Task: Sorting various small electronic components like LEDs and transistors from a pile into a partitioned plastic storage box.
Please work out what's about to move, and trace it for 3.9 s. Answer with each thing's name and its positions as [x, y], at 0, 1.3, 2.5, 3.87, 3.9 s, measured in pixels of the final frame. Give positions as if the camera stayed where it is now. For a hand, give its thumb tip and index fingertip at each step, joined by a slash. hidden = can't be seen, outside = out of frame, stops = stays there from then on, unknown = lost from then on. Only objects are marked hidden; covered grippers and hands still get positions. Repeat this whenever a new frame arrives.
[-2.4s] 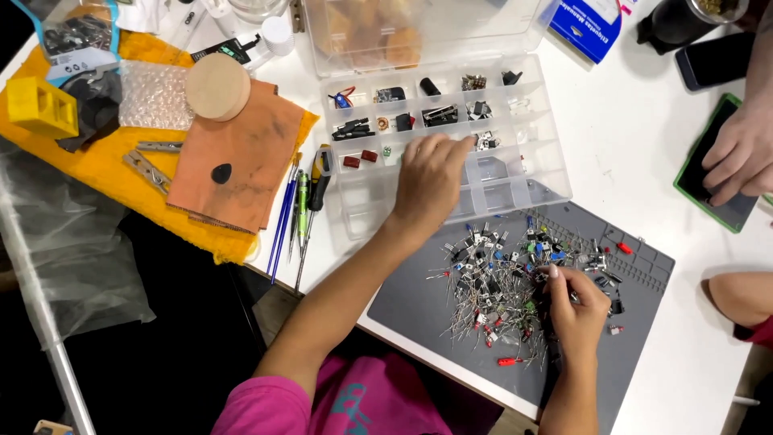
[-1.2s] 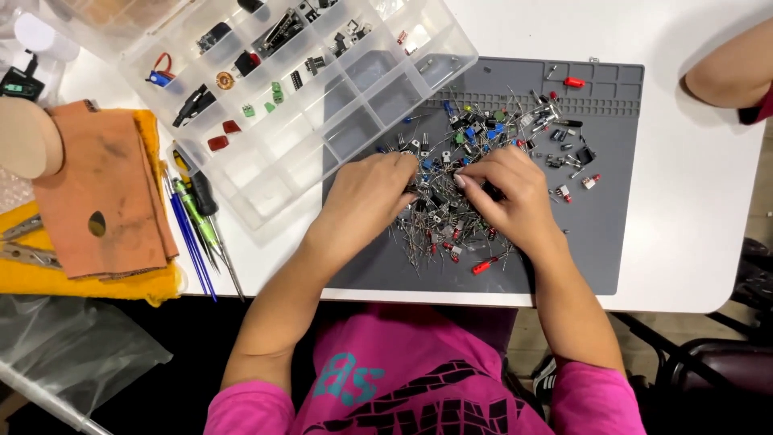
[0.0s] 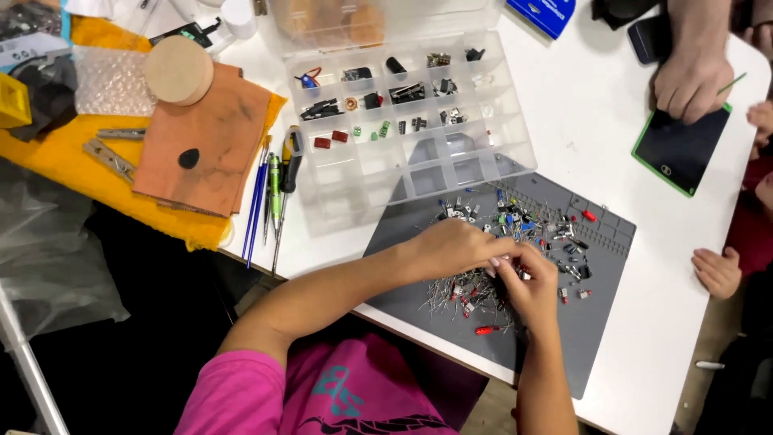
small silver battery with yellow tape: hidden hidden [537, 277] [500, 252] [500, 251]
left hand: [500, 265]/[517, 247] [353, 112]/[375, 98] [482, 290]/[492, 259] [499, 254]/[500, 247] [498, 251]/[500, 245]
right hand: [491, 255]/[499, 260] [525, 245]/[523, 257] [577, 250]/[578, 242] [509, 264]/[511, 253] [511, 262]/[511, 252]

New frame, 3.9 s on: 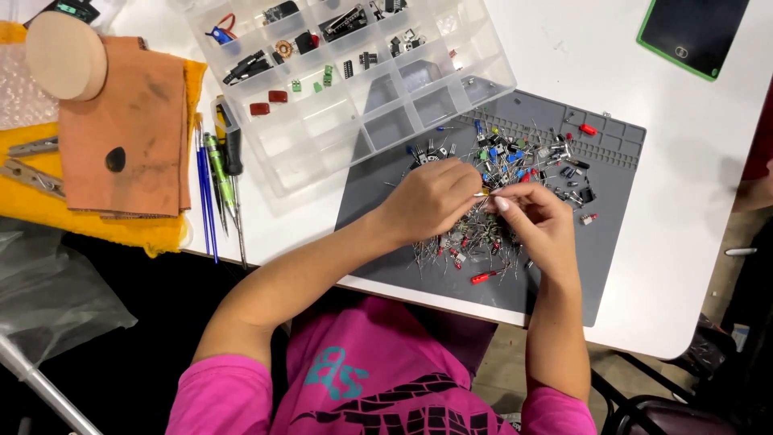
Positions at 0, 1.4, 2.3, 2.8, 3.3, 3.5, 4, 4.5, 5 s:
small silver battery with yellow tape: [483, 193] [231, 27] [217, 6] [230, 41] [234, 6] outside [250, 25] stops
left hand: [479, 195]/[481, 187] [248, 23]/outside [213, 20]/[216, 14] [216, 58]/[228, 42] [228, 13]/[232, 5] [229, 4]/outside outside/[230, 12] [433, 162]/[436, 153] [434, 168]/[430, 167]
right hand: [496, 204]/[496, 192] [515, 190]/[512, 196] [520, 188]/[517, 194] [515, 188]/[512, 197] [516, 188]/[513, 198] [516, 189]/[514, 197] [528, 184]/[522, 191] [520, 182]/[518, 184] [513, 184]/[511, 185]

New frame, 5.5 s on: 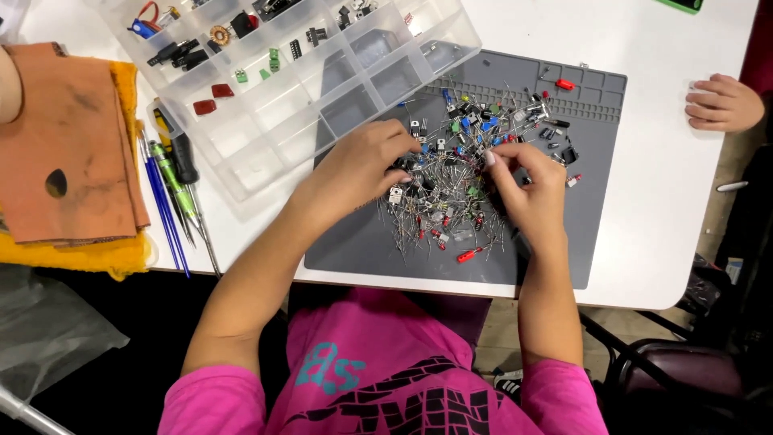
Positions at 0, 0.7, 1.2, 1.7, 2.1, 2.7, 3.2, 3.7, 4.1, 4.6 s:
left hand: [408, 177]/[413, 151] [436, 176]/[443, 174] [436, 178]/[442, 169] [447, 179]/[450, 165] [449, 242]/[451, 185] [452, 195]/[445, 187] [444, 201]/[447, 184] [455, 178]/[458, 169] [457, 243]/[479, 175] [460, 212]/[469, 158]
right hand: [488, 154]/[487, 157] [456, 170]/[458, 157] [450, 179]/[451, 165] [459, 176]/[457, 163] [476, 168]/[469, 161] [456, 190]/[466, 174] [454, 188]/[460, 177] [520, 141]/[519, 142] [504, 145]/[504, 136] [472, 160]/[475, 142]

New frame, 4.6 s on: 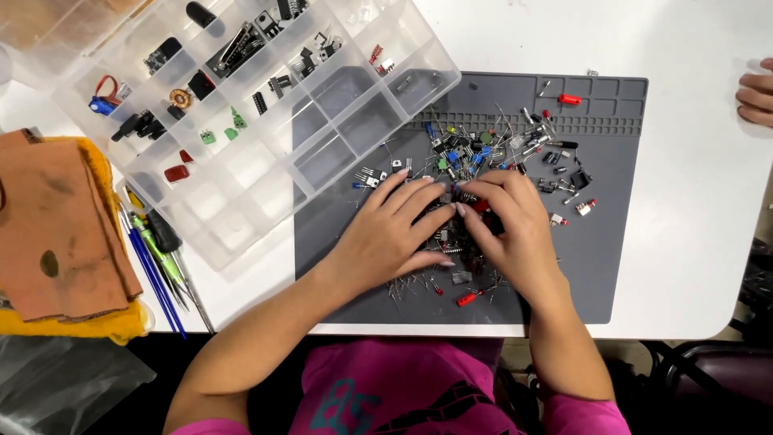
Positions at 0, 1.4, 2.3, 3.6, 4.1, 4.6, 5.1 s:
left hand: [453, 262]/[458, 204] [208, 139]/[211, 128] [434, 235]/[443, 196] [443, 224]/[448, 214] [446, 224]/[452, 211] [414, 190]/[436, 190] [447, 219]/[442, 203]
right hand: [462, 205]/[461, 188] [467, 202]/[467, 199] [488, 190]/[485, 181] [447, 229]/[451, 219] [446, 224]/[457, 212] [528, 201]/[492, 180] [456, 214]/[452, 201]

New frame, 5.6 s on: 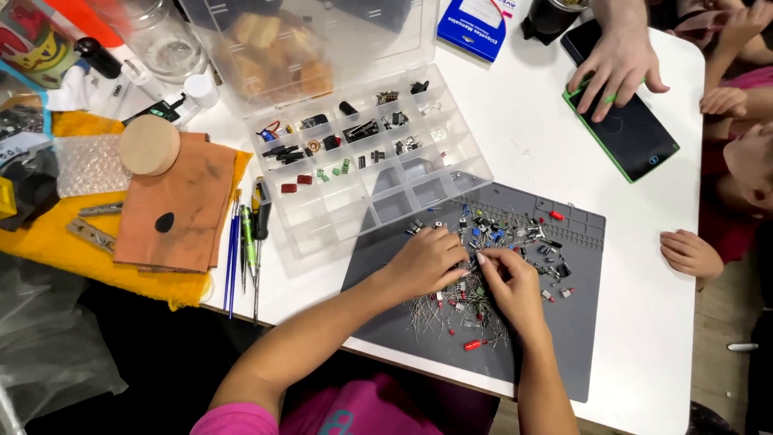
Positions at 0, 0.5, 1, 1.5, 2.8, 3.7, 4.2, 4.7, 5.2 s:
left hand: [467, 270]/[463, 261] [468, 271]/[465, 261] [438, 138]/[443, 132] [439, 147]/[438, 142] [465, 262]/[468, 254] [466, 299]/[469, 265] [472, 274]/[469, 269] [480, 279]/[477, 263] [479, 293]/[482, 286]
right hand: [479, 259]/[476, 255] [479, 261]/[475, 256] [480, 265]/[479, 258] [484, 265]/[479, 256] [484, 258]/[479, 251] [479, 279]/[485, 269] [475, 274]/[478, 272] [492, 273]/[493, 267] [497, 271]/[502, 259]

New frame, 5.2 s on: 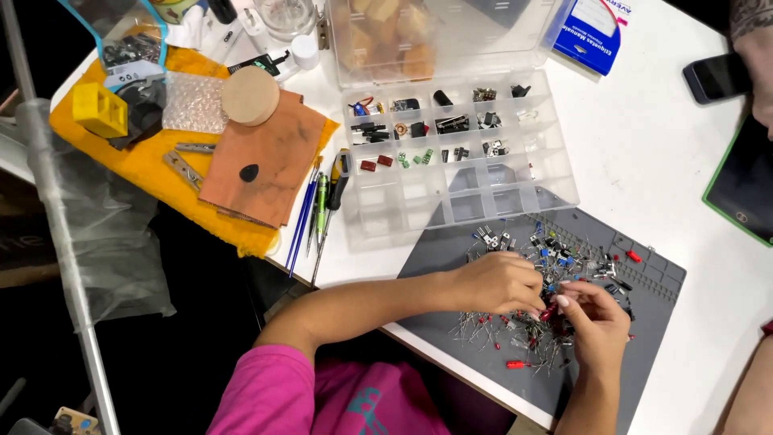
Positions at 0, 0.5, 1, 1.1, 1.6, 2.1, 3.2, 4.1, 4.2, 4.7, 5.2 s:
small component with red wire: [547, 311] [545, 302] [550, 294] [515, 248] hidden hidden hidden hidden hidden hidden hidden
small black chip: hidden hidden hidden hidden hidden hidden hidden [547, 287] [548, 286] [545, 245] [463, 142]
left hand: [538, 316]/[541, 310] [541, 296]/[552, 296] [541, 304]/[539, 302] [517, 246]/[515, 248] [348, 117]/[380, 105] [533, 267]/[559, 247] [530, 307]/[535, 286] [546, 294]/[559, 280] [545, 293]/[553, 279] [537, 251]/[550, 242] [463, 152]/[467, 134]
right hand: [559, 298]/[567, 286] [554, 308]/[542, 292] [537, 304]/[536, 283] [548, 299]/[540, 282] [564, 295]/[548, 288] [679, 304]/[645, 299] [536, 300]/[544, 294] [551, 289]/[546, 284] [556, 288]/[551, 284] [558, 284]/[556, 279] [568, 287]/[563, 286]

